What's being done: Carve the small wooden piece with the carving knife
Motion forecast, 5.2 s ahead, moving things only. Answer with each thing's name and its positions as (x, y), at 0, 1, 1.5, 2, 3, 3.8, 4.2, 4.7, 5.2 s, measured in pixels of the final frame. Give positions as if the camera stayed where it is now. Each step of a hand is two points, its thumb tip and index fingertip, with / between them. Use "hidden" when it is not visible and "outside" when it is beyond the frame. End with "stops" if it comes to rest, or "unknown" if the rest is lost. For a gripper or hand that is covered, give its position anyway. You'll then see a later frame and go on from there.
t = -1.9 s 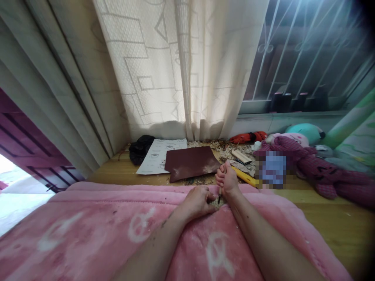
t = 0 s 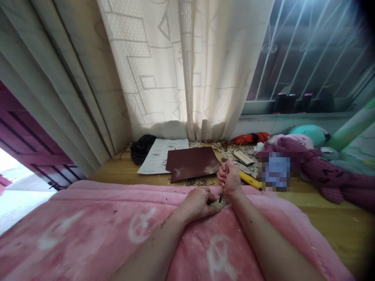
right hand: (230, 157)/(226, 170) (227, 158)/(224, 171) (230, 159)/(226, 172) (230, 160)/(227, 172) (220, 159)/(219, 172) (215, 160)/(216, 173) (232, 163)/(228, 174) (220, 160)/(220, 174) (231, 163)/(227, 174)

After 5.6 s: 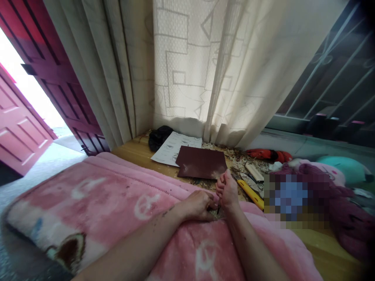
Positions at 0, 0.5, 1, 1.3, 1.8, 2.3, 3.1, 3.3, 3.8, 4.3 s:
left hand: (214, 220)/(214, 215) (213, 220)/(216, 214) (215, 217)/(212, 215) (216, 220)/(215, 213) (219, 215)/(219, 208) (214, 205)/(213, 211) (217, 217)/(217, 210) (217, 216)/(217, 210) (218, 217)/(219, 208) (219, 215)/(217, 211)
right hand: (228, 169)/(224, 181) (238, 173)/(231, 184) (227, 170)/(225, 184) (238, 170)/(236, 182) (237, 171)/(233, 182) (237, 171)/(234, 182) (243, 174)/(238, 182) (246, 173)/(240, 182) (247, 171)/(238, 181) (239, 170)/(233, 181)

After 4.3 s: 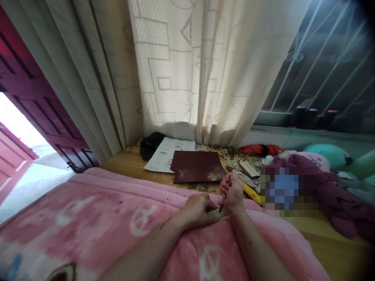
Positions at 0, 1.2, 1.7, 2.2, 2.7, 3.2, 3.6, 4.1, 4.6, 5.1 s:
right hand: (233, 170)/(229, 181) (236, 171)/(232, 182) (238, 172)/(234, 182) (241, 171)/(235, 182) (240, 170)/(234, 182) (238, 170)/(232, 182) (232, 170)/(230, 182) (236, 169)/(230, 181) (235, 171)/(229, 183) (229, 169)/(225, 181)

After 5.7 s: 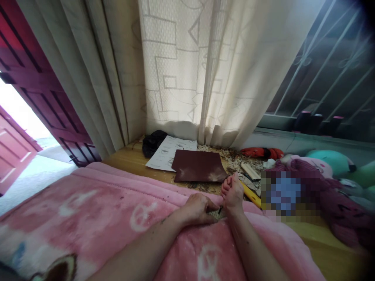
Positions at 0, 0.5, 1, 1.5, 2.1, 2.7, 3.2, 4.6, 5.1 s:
right hand: (237, 172)/(230, 184) (235, 174)/(230, 186) (228, 171)/(224, 184) (236, 175)/(231, 185) (235, 173)/(230, 185) (234, 172)/(228, 184) (242, 177)/(235, 187) (242, 178)/(235, 187) (235, 172)/(230, 184)

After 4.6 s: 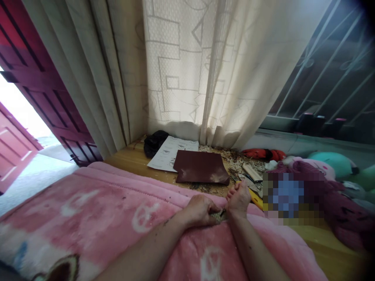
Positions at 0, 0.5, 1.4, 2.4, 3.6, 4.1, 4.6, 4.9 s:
right hand: (245, 179)/(238, 188) (238, 173)/(233, 185) (236, 172)/(230, 184) (236, 171)/(230, 184) (234, 172)/(229, 184) (228, 171)/(225, 183) (236, 174)/(231, 186) (229, 171)/(226, 184)

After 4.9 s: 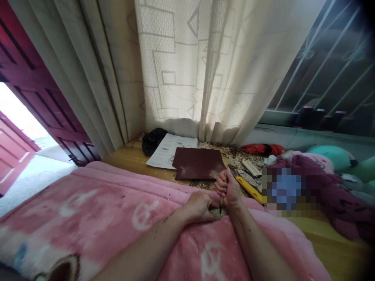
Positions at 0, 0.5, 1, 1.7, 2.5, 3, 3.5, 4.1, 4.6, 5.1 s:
right hand: (228, 167)/(225, 180) (225, 173)/(225, 189) (241, 169)/(237, 181) (242, 170)/(237, 181) (231, 173)/(229, 185) (241, 175)/(233, 185) (247, 176)/(240, 184) (238, 169)/(231, 181) (248, 175)/(239, 184) (248, 175)/(238, 184)

